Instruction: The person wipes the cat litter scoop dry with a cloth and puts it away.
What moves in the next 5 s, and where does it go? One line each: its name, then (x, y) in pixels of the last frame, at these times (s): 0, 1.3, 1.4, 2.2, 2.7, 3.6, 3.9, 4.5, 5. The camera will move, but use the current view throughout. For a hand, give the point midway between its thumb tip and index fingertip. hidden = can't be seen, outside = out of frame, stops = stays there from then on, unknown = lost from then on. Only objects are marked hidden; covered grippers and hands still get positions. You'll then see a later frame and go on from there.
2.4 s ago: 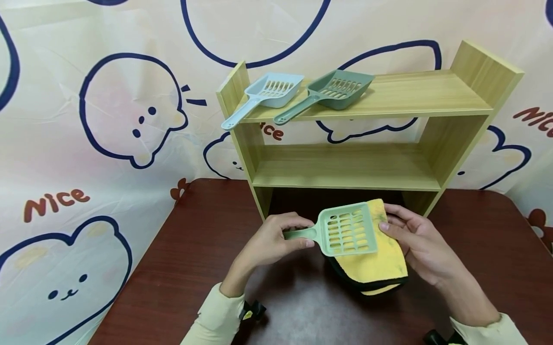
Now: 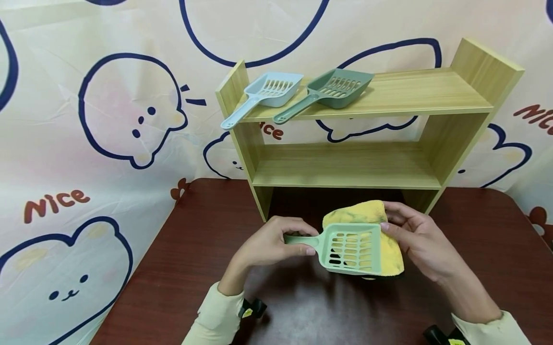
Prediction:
light green litter scoop: (344, 247) (337, 244) (339, 245) (346, 244) (336, 239) (345, 241) (346, 241) (332, 230) (320, 219)
yellow cloth with black trim: (372, 237) (380, 245) (380, 245) (366, 249) (382, 251) (370, 258) (369, 258) (380, 252) (377, 254)
left hand: (311, 248) (306, 246) (309, 247) (315, 245) (307, 242) (316, 245) (316, 245) (305, 236) (294, 226)

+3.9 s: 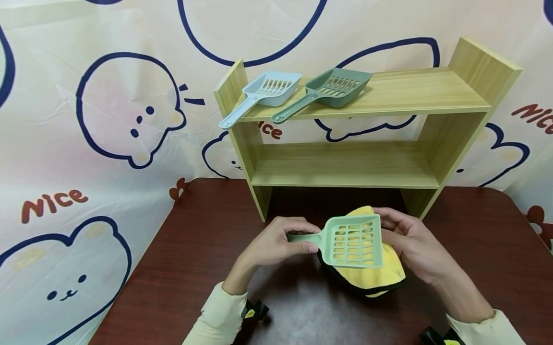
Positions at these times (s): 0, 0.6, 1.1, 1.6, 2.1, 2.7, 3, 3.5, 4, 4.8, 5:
light green litter scoop: (345, 241) (330, 229) (319, 218) (317, 214) (321, 214) (327, 212) (329, 212) (323, 211) (324, 211) (332, 206) (329, 207)
yellow cloth with black trim: (367, 257) (378, 251) (375, 253) (364, 256) (356, 255) (348, 262) (344, 266) (354, 255) (356, 252) (349, 254) (351, 256)
left hand: (315, 245) (303, 235) (293, 226) (291, 222) (296, 224) (302, 224) (304, 224) (299, 222) (299, 222) (307, 218) (305, 220)
right hand: (362, 221) (375, 218) (377, 219) (367, 227) (362, 230) (353, 241) (346, 244) (361, 230) (364, 228) (354, 231) (357, 232)

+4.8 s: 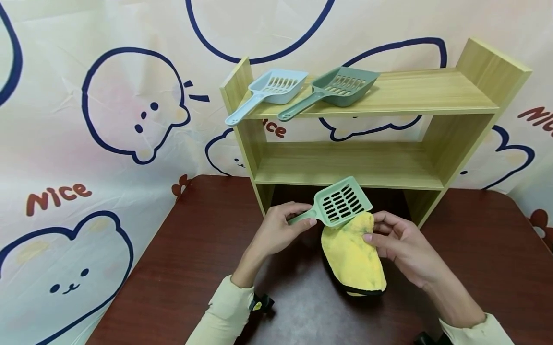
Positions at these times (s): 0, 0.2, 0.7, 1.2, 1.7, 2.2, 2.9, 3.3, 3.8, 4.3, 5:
light green litter scoop: (335, 205) (333, 207) (328, 211) (334, 207) (336, 206) (329, 209) (327, 210) (328, 210) (328, 208) (330, 208) (349, 188)
yellow cloth with black trim: (353, 254) (354, 255) (359, 253) (357, 256) (354, 258) (362, 252) (365, 249) (373, 246) (380, 243) (381, 243) (384, 250)
left hand: (310, 217) (308, 218) (303, 222) (310, 219) (311, 219) (303, 221) (301, 221) (300, 221) (299, 221) (300, 221) (313, 205)
right hand: (358, 231) (360, 232) (366, 230) (360, 233) (358, 235) (368, 229) (373, 225) (382, 220) (388, 217) (391, 214) (395, 220)

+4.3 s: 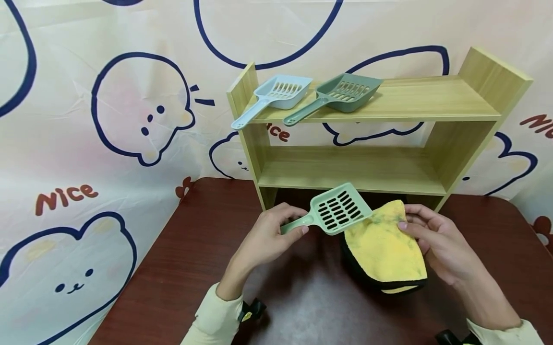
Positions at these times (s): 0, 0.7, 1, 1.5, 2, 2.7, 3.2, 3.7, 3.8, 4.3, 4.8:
light green litter scoop: (333, 212) (352, 191) (361, 182) (388, 155) (423, 115) (434, 88) (428, 92) stops
yellow cloth with black trim: (384, 247) (387, 254) (384, 260) (382, 265) (383, 265) (380, 264) (379, 267) (378, 268) (378, 268) (379, 268) hidden
left hand: (303, 224) (316, 208) (323, 199) (342, 175) (371, 133) (397, 111) (393, 111) (397, 109) (394, 106) (356, 125) unknown
right hand: (393, 218) (398, 224) (393, 230) (390, 235) stops

